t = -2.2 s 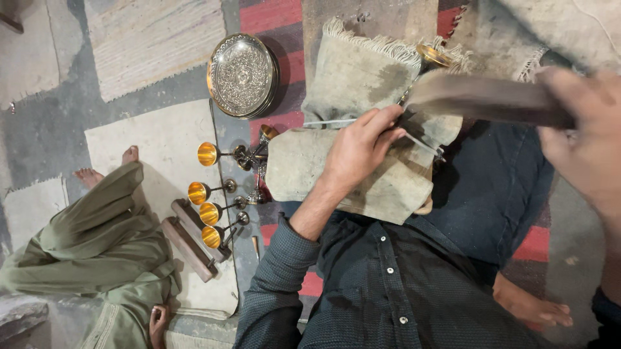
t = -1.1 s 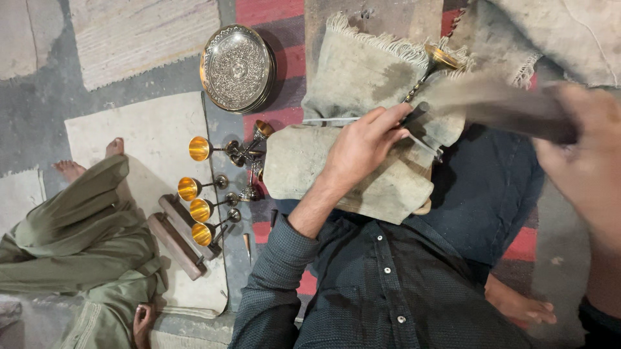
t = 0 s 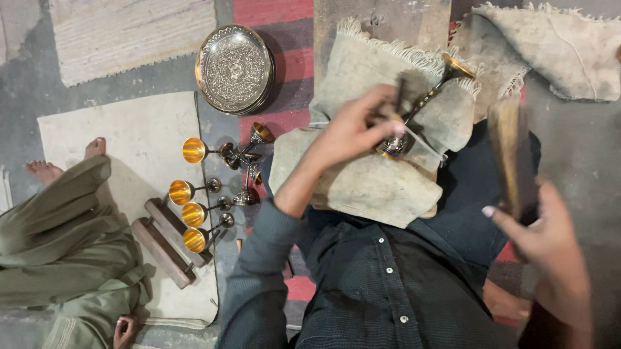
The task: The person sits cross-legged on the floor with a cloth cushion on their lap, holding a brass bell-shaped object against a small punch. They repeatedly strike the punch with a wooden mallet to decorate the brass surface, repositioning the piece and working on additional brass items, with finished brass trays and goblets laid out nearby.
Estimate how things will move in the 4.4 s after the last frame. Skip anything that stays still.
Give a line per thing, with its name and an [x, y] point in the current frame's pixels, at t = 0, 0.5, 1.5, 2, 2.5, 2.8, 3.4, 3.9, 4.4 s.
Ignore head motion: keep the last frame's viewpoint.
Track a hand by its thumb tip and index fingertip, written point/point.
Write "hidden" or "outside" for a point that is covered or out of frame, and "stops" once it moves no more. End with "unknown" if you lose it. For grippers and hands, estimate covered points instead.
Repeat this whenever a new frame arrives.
flat wooden mallet: [512, 170] [572, 177] [526, 152] [571, 176] [533, 158] [503, 164] [510, 157] [565, 172] [590, 162]
dark-handled engraving punch: [400, 105] [438, 123] [444, 126] [448, 127] [446, 124] [432, 130] [430, 134] stops
left hand: [400, 128]/[401, 95] [425, 143]/[446, 111] [428, 147]/[457, 116] [428, 145]/[458, 117] [430, 141]/[453, 114] [414, 147]/[437, 122] [413, 150]/[439, 129] stops
right hand: [494, 210]/[520, 180] [518, 180]/[558, 161] [527, 180]/[566, 156] [531, 187]/[563, 164] [535, 193]/[562, 168] [514, 193]/[534, 160] [529, 189]/[560, 157] [545, 190]/[565, 154] [543, 185]/[576, 158]

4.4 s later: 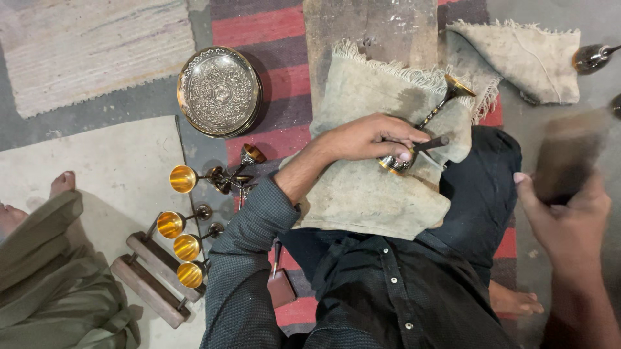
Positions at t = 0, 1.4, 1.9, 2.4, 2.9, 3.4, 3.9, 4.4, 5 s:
flat wooden mallet: [568, 161] [540, 112] [532, 135] [501, 131] [537, 176] [560, 178] [516, 182] [552, 186] [479, 101]
dark-handled engraving punch: [425, 145] [411, 129] [413, 129] [417, 125] [437, 143] [441, 145] [438, 146] [439, 143] [386, 115]
left hand: [409, 159]/[431, 139] [402, 150]/[414, 122] [403, 149]/[416, 123] [408, 143]/[422, 117] [415, 156]/[442, 137] [418, 160]/[445, 142] [416, 157]/[444, 141] [416, 155]/[442, 137] [394, 136]/[387, 109]
right hand: [529, 185]/[555, 159] [505, 152]/[527, 122] [515, 157]/[547, 129] [533, 161]/[545, 133] [497, 207]/[526, 189] [498, 200]/[529, 184] [496, 206]/[523, 190] [499, 200]/[524, 179] [512, 135]/[508, 90]

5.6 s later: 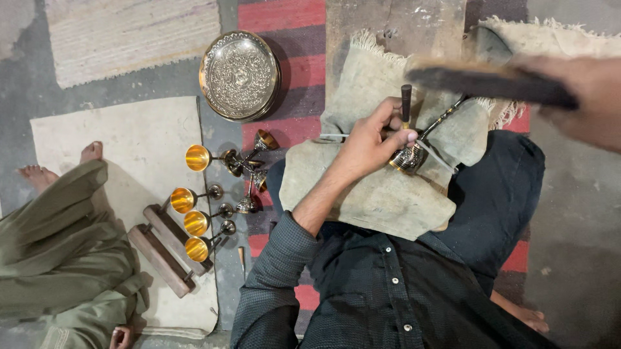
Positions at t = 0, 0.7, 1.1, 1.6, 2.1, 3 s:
flat wooden mallet: [495, 83] [507, 59] [509, 60] [534, 69] [533, 64] [529, 95]
dark-handled engraving punch: [406, 111] [413, 111] [415, 110] [419, 111] [423, 115] [419, 106]
left hand: [414, 134]/[409, 107] [418, 135]/[416, 107] [419, 135]/[418, 106] [422, 134]/[421, 105] [424, 140]/[420, 110] [421, 135]/[425, 103]
right hand: [547, 110]/[534, 70] [534, 97]/[529, 43] [534, 101]/[530, 54] [545, 102]/[546, 57] [568, 100]/[559, 53] [579, 124]/[567, 79]

